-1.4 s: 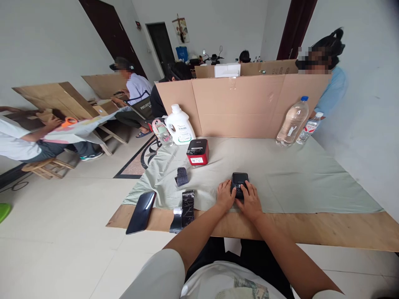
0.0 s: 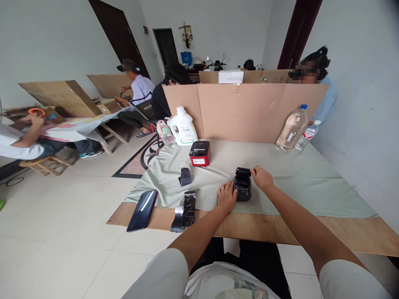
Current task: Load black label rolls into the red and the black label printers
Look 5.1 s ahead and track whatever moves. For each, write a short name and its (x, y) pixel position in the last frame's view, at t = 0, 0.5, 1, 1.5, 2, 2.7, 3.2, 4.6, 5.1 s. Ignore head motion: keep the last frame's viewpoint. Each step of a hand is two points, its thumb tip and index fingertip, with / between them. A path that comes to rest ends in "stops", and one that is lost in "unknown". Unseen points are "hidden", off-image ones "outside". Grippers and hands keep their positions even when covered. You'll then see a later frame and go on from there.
black label roll with short marbled tail: (243, 182) (240, 183) (240, 182) (240, 183) (202, 201) (198, 201) stops
black label roll with white core: (178, 219) (178, 219) (178, 219) (178, 219) (178, 217) (182, 212) (234, 194) (242, 182) hidden
left hand: (236, 190)/(235, 182) (236, 190)/(233, 183) (236, 190)/(233, 183) (229, 184)/(228, 179) (175, 211)/(180, 203) (181, 207)/(183, 201) (236, 195)/(236, 191) (241, 173)/(243, 171) (242, 179)/(245, 177)
right hand: (252, 171)/(253, 172) (243, 182)/(243, 179) (243, 184)/(244, 181) (244, 180)/(244, 178) (207, 198)/(206, 194) (208, 192)/(202, 191) unknown

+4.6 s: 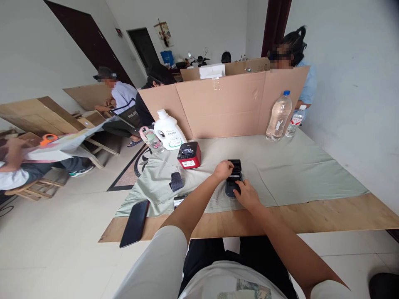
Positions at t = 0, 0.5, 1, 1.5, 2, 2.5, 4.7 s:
black label printer: (234, 181) (235, 183) (234, 181) (232, 184) (239, 177) (274, 150) (276, 152)
red label printer: (190, 154) (190, 154) (190, 154) (190, 154) (190, 154) (190, 154) (233, 174)
left hand: (232, 169)/(234, 167) (233, 176)/(236, 173) (236, 186)/(236, 179) (222, 187)/(224, 180) (229, 197)/(231, 187) (232, 200)/(234, 189) (223, 173)/(225, 166)
right hand: (236, 189)/(236, 182) (236, 190)/(236, 183) (236, 192)/(234, 179) (233, 195)/(237, 178) (237, 186)/(242, 172) (270, 157)/(278, 148) unknown

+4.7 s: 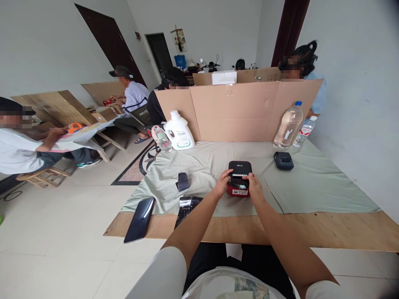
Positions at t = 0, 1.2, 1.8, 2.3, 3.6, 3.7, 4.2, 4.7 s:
dark gray-black label roll: (183, 181) (183, 181) (183, 181) (183, 181) (214, 175) (224, 179) (238, 183) (239, 179)
glossy black label roll with curled tail: hidden (241, 175) (239, 178) (173, 183) (168, 187) stops
left hand: (230, 178)/(232, 170) (238, 171)/(242, 169) (243, 176)/(244, 171) (176, 181)/(178, 177) (215, 184)/(218, 175) (223, 187)/(228, 180) (240, 174)/(242, 168) (241, 176)/(243, 172)

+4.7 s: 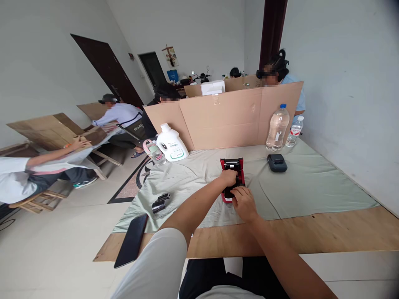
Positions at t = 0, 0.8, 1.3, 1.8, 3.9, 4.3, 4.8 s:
black label printer: (277, 163) (277, 163) (277, 163) (277, 163) (277, 163) (274, 161) (246, 169)
red label printer: (233, 180) (232, 182) (232, 183) (232, 184) (184, 166) stops
left hand: (234, 183)/(236, 178) (228, 163)/(231, 158) (228, 184)/(232, 177) (227, 198)/(231, 181) (181, 171)/(180, 167) (214, 183)/(214, 178) (247, 229)/(252, 215)
right hand: (235, 196)/(229, 192) (236, 198)/(231, 192) (236, 197)/(232, 188) (237, 194)/(234, 181) (192, 177)/(193, 166) (269, 165)/(284, 156) (245, 175)/(256, 164)

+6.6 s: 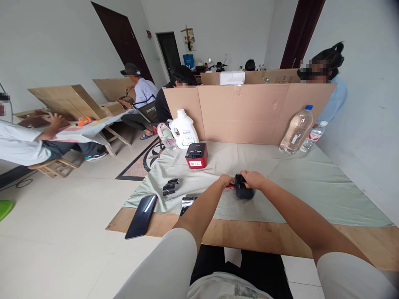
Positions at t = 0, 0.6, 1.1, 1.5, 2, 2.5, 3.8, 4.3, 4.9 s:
black label roll with short marbled tail: (197, 210) (197, 210) (197, 210) (197, 210) (197, 210) (197, 210) (197, 210) (197, 210) (224, 196)
black label roll with white core: hidden hidden hidden (243, 180) (244, 180) (244, 179) (183, 199) (173, 210) (173, 210)
left hand: (236, 184)/(234, 184) (235, 184)/(234, 184) (237, 185)/(235, 183) (234, 184)/(235, 183) (245, 182)/(244, 180) (242, 180)/(243, 178) (183, 199)/(186, 193) (188, 198)/(193, 195) (223, 192)/(227, 188)
right hand: (247, 183)/(242, 176) (248, 170)/(248, 171) (242, 182)/(242, 167) (247, 169)/(244, 164) (242, 193)/(251, 180) (239, 194)/(251, 181) stops

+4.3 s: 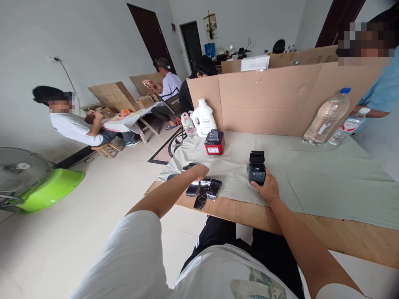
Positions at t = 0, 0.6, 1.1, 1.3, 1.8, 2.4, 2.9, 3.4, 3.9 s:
black label roll with short marbled tail: (214, 189) (237, 179) (258, 170) (258, 170) (257, 171) (257, 173) hidden hidden hidden
left hand: (206, 179)/(210, 176) (237, 176)/(241, 173) (258, 168)/(260, 166) (258, 169)/(260, 165) (258, 167)/(260, 167) (255, 160)/(260, 156) (257, 175)/(259, 168) (261, 178)/(260, 169) (247, 180)/(247, 171)
right hand: (252, 180)/(266, 169) (252, 181)/(266, 169) (252, 180)/(265, 169) (253, 180)/(265, 168) (253, 181)/(261, 169) (253, 182)/(259, 173) (254, 182)/(263, 168) stops

